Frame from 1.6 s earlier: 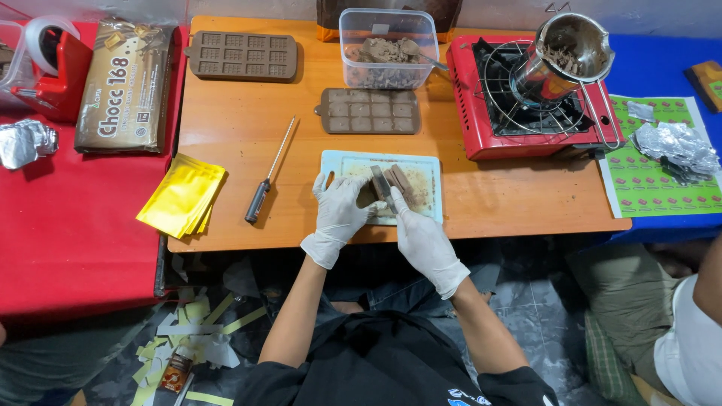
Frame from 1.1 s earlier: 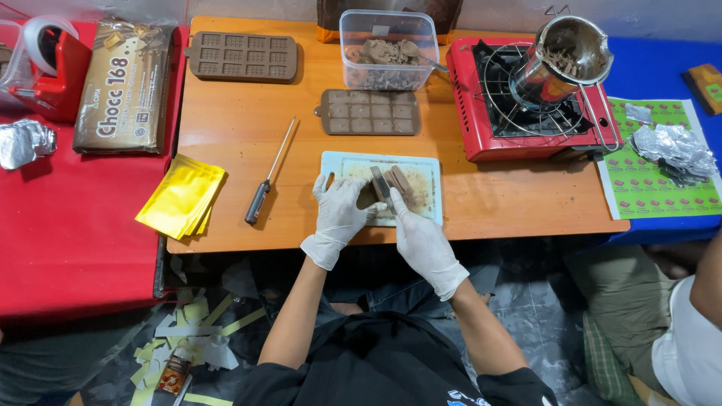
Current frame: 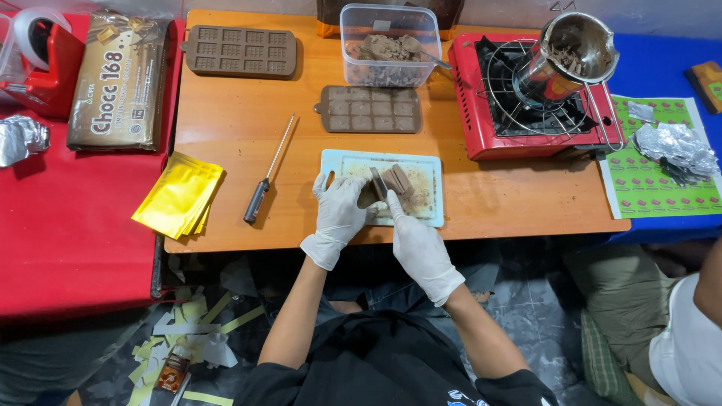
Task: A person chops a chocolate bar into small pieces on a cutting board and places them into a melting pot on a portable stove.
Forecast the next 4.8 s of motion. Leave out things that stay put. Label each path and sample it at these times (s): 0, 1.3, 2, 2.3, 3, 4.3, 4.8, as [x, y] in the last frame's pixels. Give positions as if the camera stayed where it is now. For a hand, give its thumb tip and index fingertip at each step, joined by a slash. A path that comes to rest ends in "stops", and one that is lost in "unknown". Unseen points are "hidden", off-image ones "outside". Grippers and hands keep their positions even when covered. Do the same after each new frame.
kitchen knife with white handle: [387, 201] [390, 201] [392, 201] [392, 198] [390, 202] [392, 208] [391, 215]

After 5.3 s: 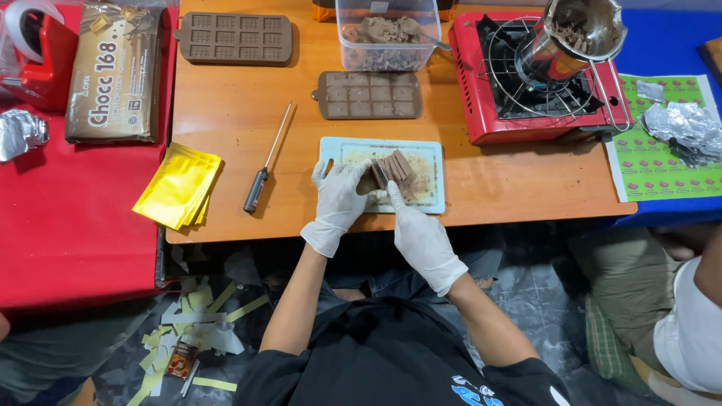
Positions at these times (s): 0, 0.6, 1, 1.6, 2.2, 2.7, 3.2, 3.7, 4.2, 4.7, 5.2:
left hand: [377, 194]/[368, 165] [378, 195]/[369, 163] [378, 193]/[369, 156] [367, 181]/[380, 158] [362, 192]/[356, 185] [374, 190]/[363, 174] [373, 202]/[362, 176] stops
right hand: [404, 218]/[391, 180] [403, 214]/[393, 178] [409, 207]/[402, 172] [410, 208]/[403, 176] [407, 208]/[400, 175] [399, 213]/[392, 181] [396, 214]/[388, 180] [404, 220]/[384, 186] [399, 201]/[388, 168] [399, 215]/[387, 181] [397, 223]/[382, 189]

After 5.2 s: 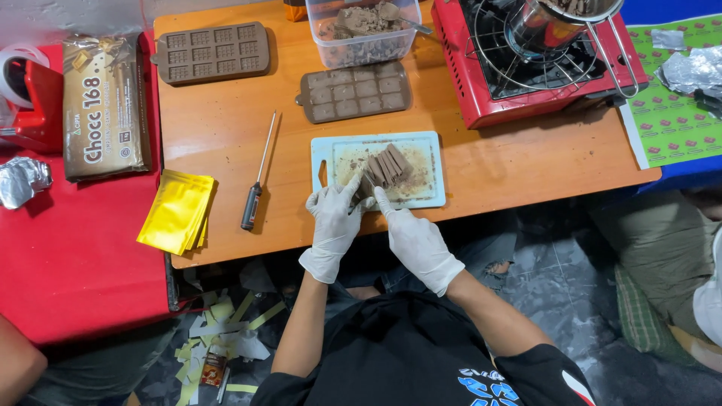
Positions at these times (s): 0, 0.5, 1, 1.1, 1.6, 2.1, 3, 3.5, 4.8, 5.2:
kitchen knife with white handle: [384, 203] [384, 193] [386, 191] [384, 193] [384, 202] [380, 197] [380, 188] [380, 201] [376, 186] [383, 203]
right hand: [397, 223]/[378, 190] [397, 210]/[383, 180] [397, 207]/[381, 174] [397, 212]/[382, 178] [393, 219]/[382, 192] [394, 217]/[378, 185] [389, 202]/[375, 170] [391, 219]/[379, 187] [384, 196]/[383, 174] [387, 217]/[392, 205]

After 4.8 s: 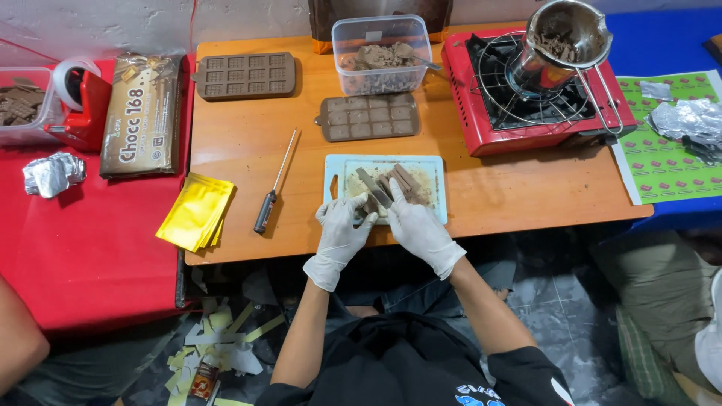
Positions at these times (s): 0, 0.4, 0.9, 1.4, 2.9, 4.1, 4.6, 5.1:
kitchen knife with white handle: [385, 201] [390, 217] [391, 220] [391, 217] [390, 221] [389, 203] [391, 221] [389, 223]
right hand: [392, 211]/[391, 190] [393, 230]/[398, 220] [393, 234]/[399, 222] [396, 230]/[401, 224] [389, 233]/[399, 230] [393, 213]/[400, 206] [391, 235]/[400, 224] [390, 237]/[400, 228]

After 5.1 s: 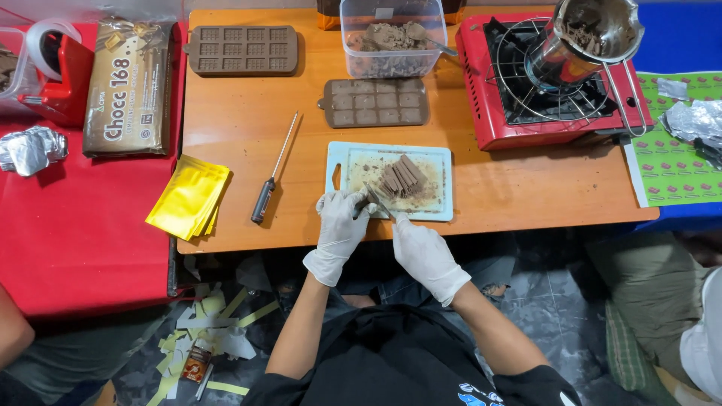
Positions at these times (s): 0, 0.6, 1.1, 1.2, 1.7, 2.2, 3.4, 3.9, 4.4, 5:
kitchen knife with white handle: [390, 215] [383, 190] [390, 210] [389, 210] [391, 213] [378, 194] [449, 185] [445, 183] [457, 193] [457, 193]
left hand: [376, 204]/[366, 195] [376, 204]/[367, 193] [372, 204]/[367, 195] [370, 204]/[366, 194] [369, 201]/[365, 194] [371, 201]/[365, 195] [362, 193]/[354, 181] [359, 188]/[353, 181] stops
right hand: [391, 230]/[402, 221] [384, 202]/[395, 199] [389, 226]/[396, 211] [390, 228]/[399, 215] [393, 228]/[402, 221] [382, 207]/[388, 197] [456, 209]/[454, 193] [427, 189]/[430, 173] [399, 175]/[408, 168] [401, 171]/[409, 171]

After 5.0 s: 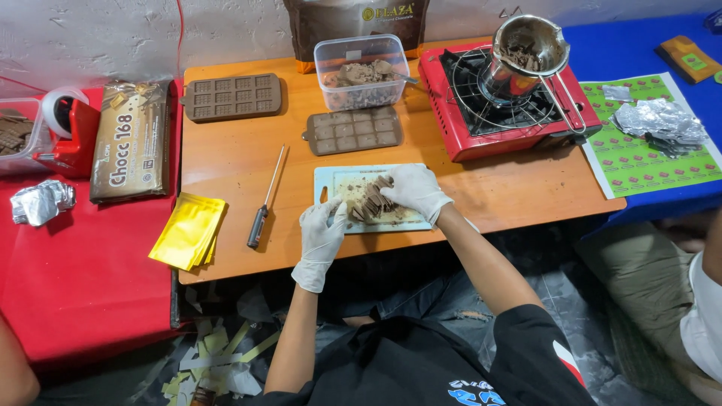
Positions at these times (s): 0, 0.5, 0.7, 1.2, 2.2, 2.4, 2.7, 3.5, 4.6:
handful of chopped chocolate sticks: [382, 188] [380, 189] [380, 189] [400, 172] [543, 34] [546, 41] [538, 48] [527, 58] [527, 58]
right hand: [384, 189]/[392, 189] [380, 189]/[388, 187] [382, 191]/[388, 187] [399, 185]/[395, 179] [552, 35]/[545, 26] [548, 36]/[542, 26] [552, 35]/[545, 25] [397, 176]/[397, 164] [377, 202]/[380, 197]

